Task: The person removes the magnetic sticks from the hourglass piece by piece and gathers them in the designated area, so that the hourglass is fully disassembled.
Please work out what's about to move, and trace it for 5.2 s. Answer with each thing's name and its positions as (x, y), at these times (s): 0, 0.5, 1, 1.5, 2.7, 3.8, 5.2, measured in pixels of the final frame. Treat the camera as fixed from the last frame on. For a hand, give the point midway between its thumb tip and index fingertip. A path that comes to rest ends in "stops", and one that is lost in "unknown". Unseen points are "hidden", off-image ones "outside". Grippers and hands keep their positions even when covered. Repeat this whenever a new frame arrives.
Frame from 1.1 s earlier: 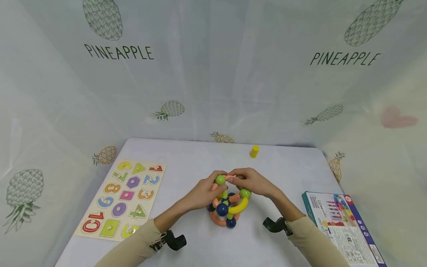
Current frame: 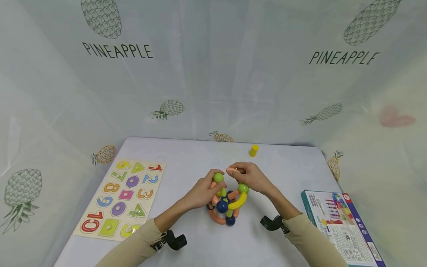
curved pink magnetic stick: (233, 170) (235, 170) (252, 171) (246, 175) hidden hidden hidden
green magnetic ball: (218, 178) (218, 178) (218, 178) (217, 176) (220, 173) (224, 173) (225, 172)
curved pink magnetic stick: (213, 186) (213, 186) (213, 185) (212, 184) (211, 181) (214, 178) (213, 177)
dark blue magnetic ball: (222, 206) (222, 206) (222, 206) (218, 204) (213, 199) (211, 196) (210, 196)
right hand: (229, 175) (230, 170) (247, 164) (247, 173) (221, 175) stops

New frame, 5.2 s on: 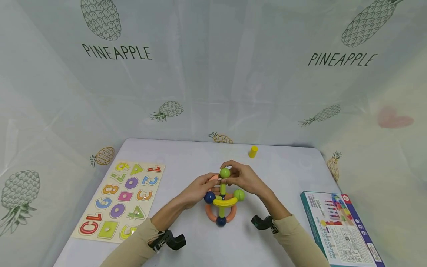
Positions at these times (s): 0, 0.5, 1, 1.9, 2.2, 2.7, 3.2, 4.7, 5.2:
green magnetic ball: (225, 173) (225, 173) (239, 175) (249, 201) stops
right hand: (222, 178) (222, 177) (237, 179) (251, 205) (251, 204) (250, 204) (251, 205) (217, 190) (216, 190)

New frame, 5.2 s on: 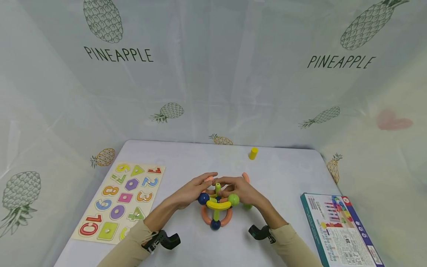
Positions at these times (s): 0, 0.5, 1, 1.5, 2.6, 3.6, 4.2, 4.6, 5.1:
straight green magnetic stick: (218, 190) (230, 185) (258, 206) (257, 228) (255, 230) stops
right hand: (216, 191) (229, 187) (260, 205) (259, 225) (258, 227) (235, 186) (215, 182) (216, 185) (221, 184)

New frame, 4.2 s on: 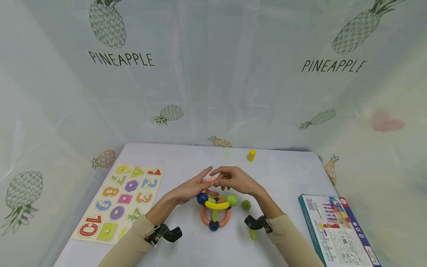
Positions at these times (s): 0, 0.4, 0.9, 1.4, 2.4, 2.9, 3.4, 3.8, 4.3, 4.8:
curved pink magnetic stick: (210, 180) (212, 181) (213, 182) (213, 185) (216, 180) (231, 172) (250, 177) stops
dark blue magnetic ball: (202, 199) (203, 199) (204, 192) (205, 192) (203, 184) stops
left hand: (213, 175) (215, 177) (213, 186) (215, 186) (211, 185) (211, 183) (210, 182) (211, 181) (211, 181) (210, 177)
right hand: (214, 182) (214, 185) (220, 184) (218, 187) (218, 183) (233, 174) (252, 177) (252, 180) (252, 181) (226, 176)

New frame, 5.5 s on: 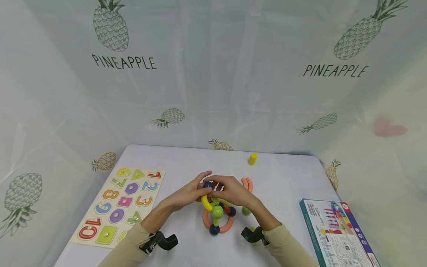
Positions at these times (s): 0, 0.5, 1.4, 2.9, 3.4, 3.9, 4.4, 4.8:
dark blue magnetic ball: (208, 185) (211, 184) (214, 183) stops
left hand: (212, 181) (211, 183) (214, 189) stops
right hand: (207, 191) (209, 188) (212, 188) (212, 188) stops

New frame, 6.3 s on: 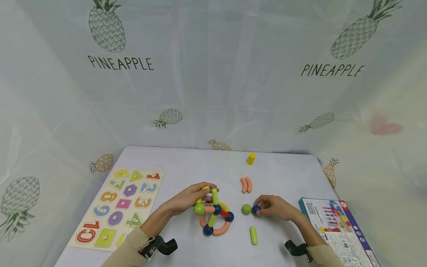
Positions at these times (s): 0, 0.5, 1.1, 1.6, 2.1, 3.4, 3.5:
right hand: (258, 212) (257, 213) (257, 213) (256, 205) (228, 194) (215, 196) (216, 196)

